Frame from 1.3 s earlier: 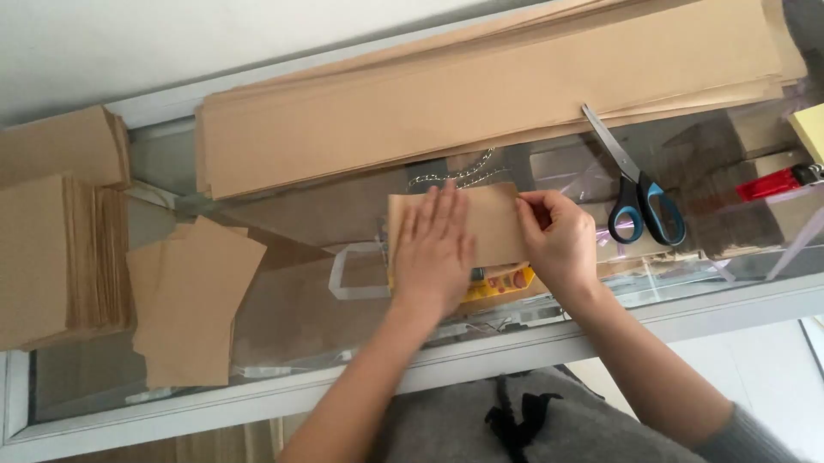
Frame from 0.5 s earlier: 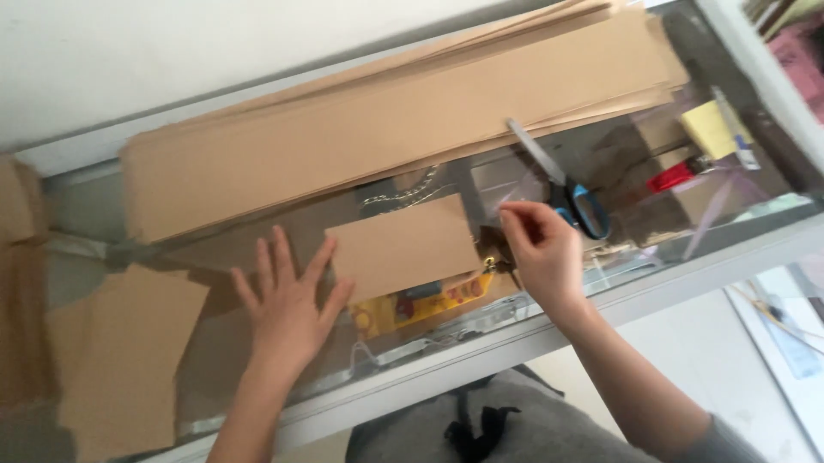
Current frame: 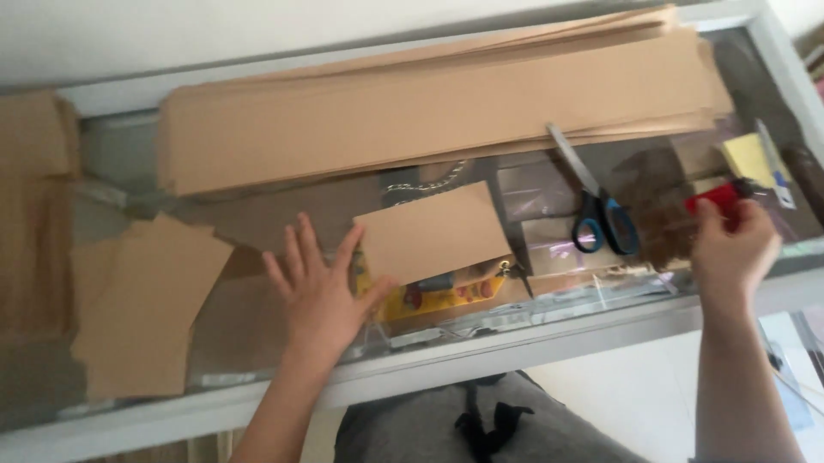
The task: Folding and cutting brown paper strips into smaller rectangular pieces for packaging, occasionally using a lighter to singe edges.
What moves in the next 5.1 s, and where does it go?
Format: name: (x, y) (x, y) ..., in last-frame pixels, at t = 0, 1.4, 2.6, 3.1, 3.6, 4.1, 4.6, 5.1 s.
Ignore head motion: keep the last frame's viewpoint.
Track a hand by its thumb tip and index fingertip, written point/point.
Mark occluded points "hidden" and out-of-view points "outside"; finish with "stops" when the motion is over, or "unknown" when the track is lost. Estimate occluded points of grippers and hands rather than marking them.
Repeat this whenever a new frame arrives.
red lighter: (721, 197) (337, 219) (349, 256) (467, 265) (714, 204) (720, 201) (707, 201) (707, 201)
left hand: (397, 279)/(358, 224) (387, 287)/(318, 244) (381, 308)/(326, 234) (393, 313)/(343, 233) (396, 286)/(399, 267) (398, 294)/(410, 258) (405, 285)/(403, 283) (407, 288)/(408, 280)
right hand: (705, 200)/(714, 215) (341, 227)/(353, 223) (342, 272)/(344, 260) (473, 279)/(478, 275) (699, 208)/(718, 222) (685, 212)/(732, 205) (582, 249)/(572, 257) (487, 232)/(483, 244)

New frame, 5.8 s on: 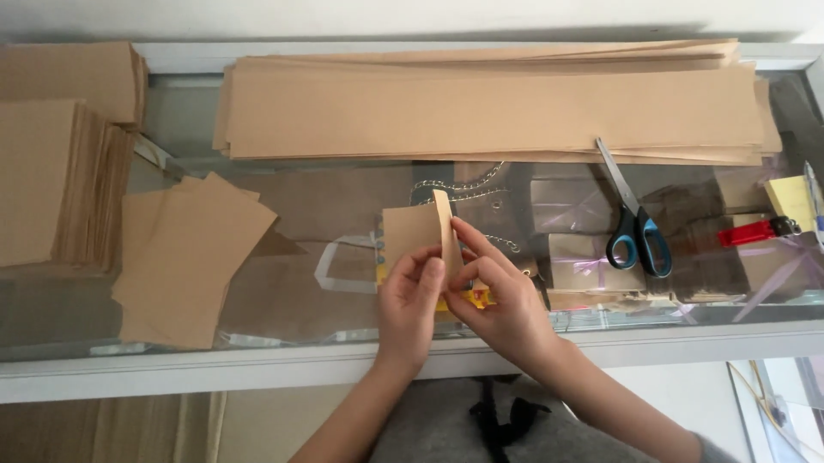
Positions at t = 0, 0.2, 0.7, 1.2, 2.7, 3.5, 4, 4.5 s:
short brown paper piece: (422, 234) (420, 241) (421, 244) (418, 214) (373, 219) stops
black and blue scissors: (633, 215) (633, 215) (633, 215) (633, 215) (543, 295) (456, 284) (451, 280) (448, 278)
left hand: (437, 263)/(443, 248) (431, 257)/(436, 253) (434, 257)/(444, 259) (299, 248)/(314, 219) (372, 217)/(387, 205) (371, 214)/(390, 209) (370, 212)/(391, 211) (367, 213)/(381, 206)
right hand: (446, 289)/(455, 284) (438, 301)/(452, 293) (443, 301)/(462, 290) (545, 233)/(549, 216) (536, 329)/(522, 292) (461, 316)/(442, 304) (452, 307)/(442, 307) (450, 306)/(434, 303)

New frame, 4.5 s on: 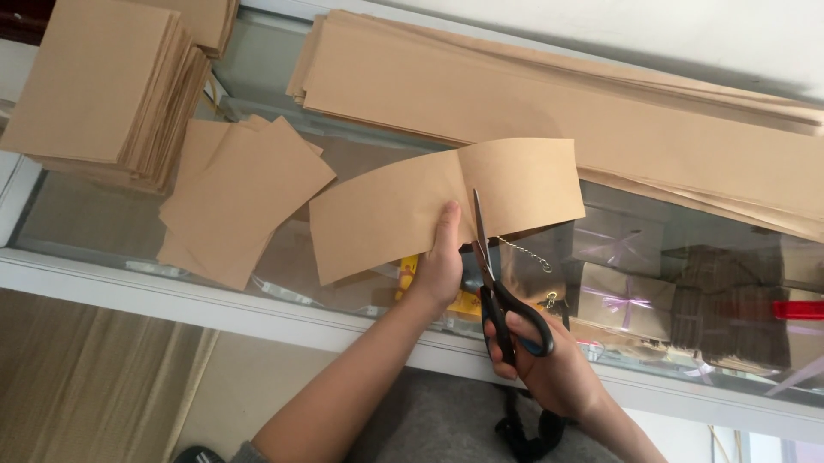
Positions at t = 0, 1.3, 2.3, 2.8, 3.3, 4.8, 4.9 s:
black and blue scissors: (493, 287) (494, 284) (489, 286) (488, 287) (492, 277) (489, 267) (488, 267)
left hand: (449, 202)/(453, 198) (452, 203)/(453, 201) (451, 202)/(479, 242) (451, 202)/(486, 230) (455, 203)/(463, 213) (458, 207)/(470, 223) (459, 206)/(476, 237)
right hand: (508, 317)/(485, 309) (510, 317)/(487, 311) (499, 324)/(489, 322) (498, 324)/(481, 304) (500, 314)/(484, 299) (493, 305)/(478, 281) (493, 303)/(478, 277)

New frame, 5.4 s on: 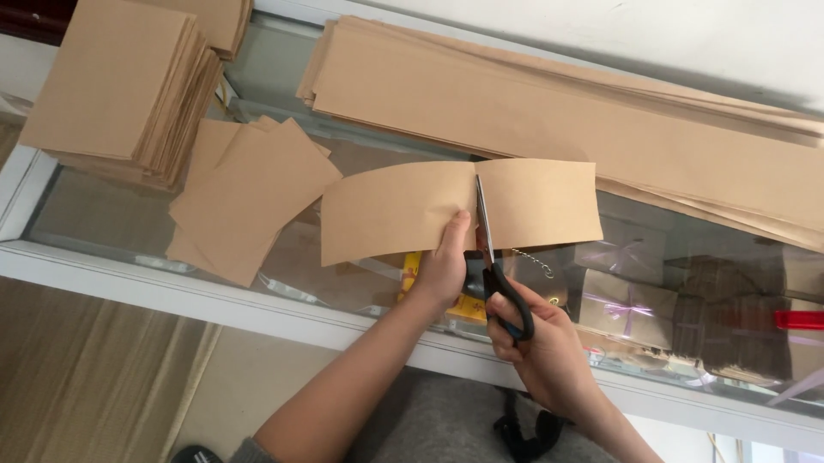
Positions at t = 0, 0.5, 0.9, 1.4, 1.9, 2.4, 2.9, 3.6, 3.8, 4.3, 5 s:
short brown paper piece: (460, 207) (461, 208) (463, 208) (465, 207) (407, 216) (547, 242) (556, 222) (386, 197) (279, 208) (279, 224) (279, 224)
brown paper rectangle: hidden hidden hidden hidden (598, 230) (598, 230) (598, 230) (391, 202) (283, 214) hidden hidden
black and blue scissors: (493, 266) (495, 262) (496, 257) (497, 258) (570, 296) (726, 297) (723, 297) (730, 307) stops
long brown paper strip: (579, 134) (579, 134) (579, 134) (579, 134) (579, 134) (579, 134) (579, 134) (579, 134) (579, 134) (579, 134) (605, 139)
left hand: (463, 211)/(481, 238) (465, 213)/(484, 234) (465, 214)/(486, 231) (469, 215)/(483, 254) (460, 229)/(474, 245) (475, 261)/(467, 239) (499, 214)/(487, 182) (324, 224)/(311, 187) (216, 245)/(189, 217) (356, 114)/(328, 111) (365, 121)/(336, 114)
right hand: (497, 301)/(483, 278) (498, 297)/(485, 274) (500, 291)/(497, 295) (500, 291)/(496, 288) (575, 342)/(561, 300) (716, 338)/(749, 307) (721, 336)/(735, 305) (599, 298)/(602, 281) (591, 300)/(594, 280) (593, 296)/(597, 275) (593, 294)/(597, 274)

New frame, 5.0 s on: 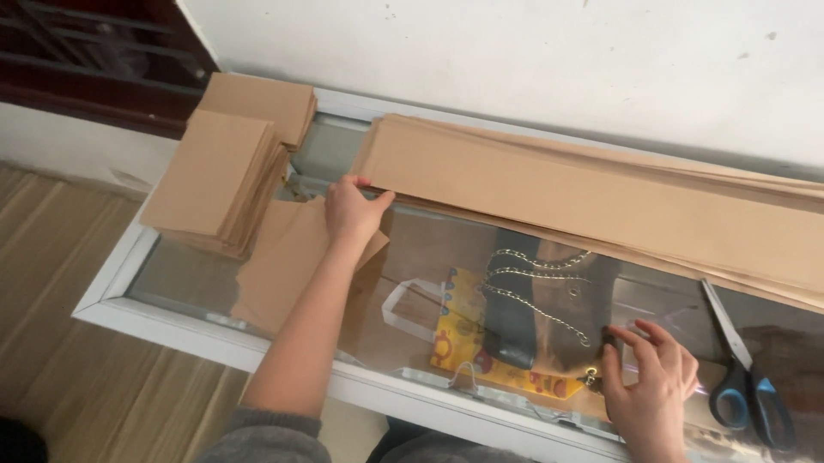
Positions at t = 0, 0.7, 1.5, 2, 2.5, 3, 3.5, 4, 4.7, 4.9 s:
long brown paper strip: (618, 203) (632, 211) (625, 214) (485, 220) (332, 259) (382, 286) (387, 301) stops
left hand: (391, 193)/(368, 187) (387, 188)/(378, 188) (428, 163)/(440, 192) (336, 192)/(330, 218) (280, 304)/(277, 303) (456, 378)/(490, 360) (472, 398)/(501, 378) stops
right hand: (607, 354)/(610, 334) (603, 353)/(605, 331) (607, 356)/(609, 336) (614, 362)/(641, 328) (611, 351)/(633, 320) (545, 399)/(556, 341) stops

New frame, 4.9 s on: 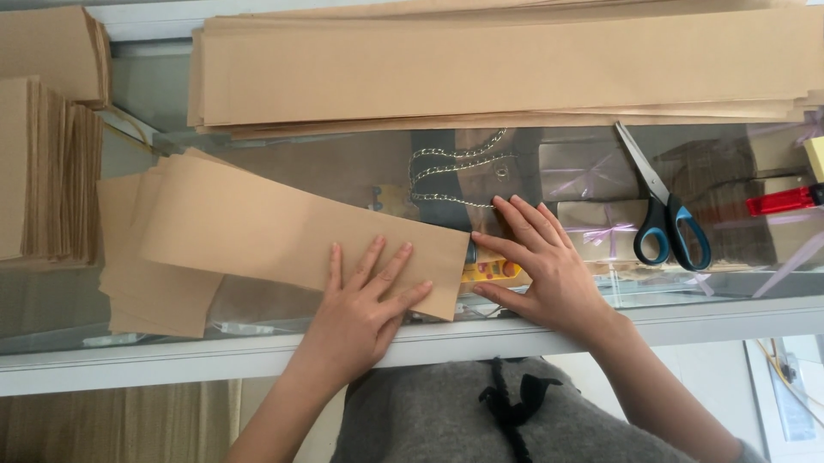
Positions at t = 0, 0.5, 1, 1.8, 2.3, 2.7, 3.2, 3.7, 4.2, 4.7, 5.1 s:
red lighter: (785, 201) (785, 201) (785, 201) (785, 201) (785, 201) (785, 201) (785, 201) (785, 201) (785, 201) (821, 200) (479, 246)
long brown paper strip: (304, 239) (303, 237) (304, 238) (303, 238) (412, 235) (434, 246) (445, 242) (424, 249) (423, 258) (502, 218) (529, 192)
left hand: (408, 312)/(431, 286) (411, 310)/(431, 284) (415, 309)/(433, 282) (417, 307)/(432, 286) (524, 275)/(532, 251) (510, 249)/(500, 200) (370, 245)/(337, 201) (295, 279)/(285, 230) (320, 302)/(286, 232) (397, 276)/(360, 203) (426, 270)/(388, 193)
right hand: (478, 289)/(472, 235) (477, 287)/(473, 234) (477, 287)/(473, 234) (479, 284)/(477, 237) (538, 247)/(523, 210) (561, 258)/(543, 203) (560, 246)/(542, 201) (567, 260)/(545, 203) (751, 231)/(807, 225) (796, 187)/(807, 177) (480, 252)/(474, 232)

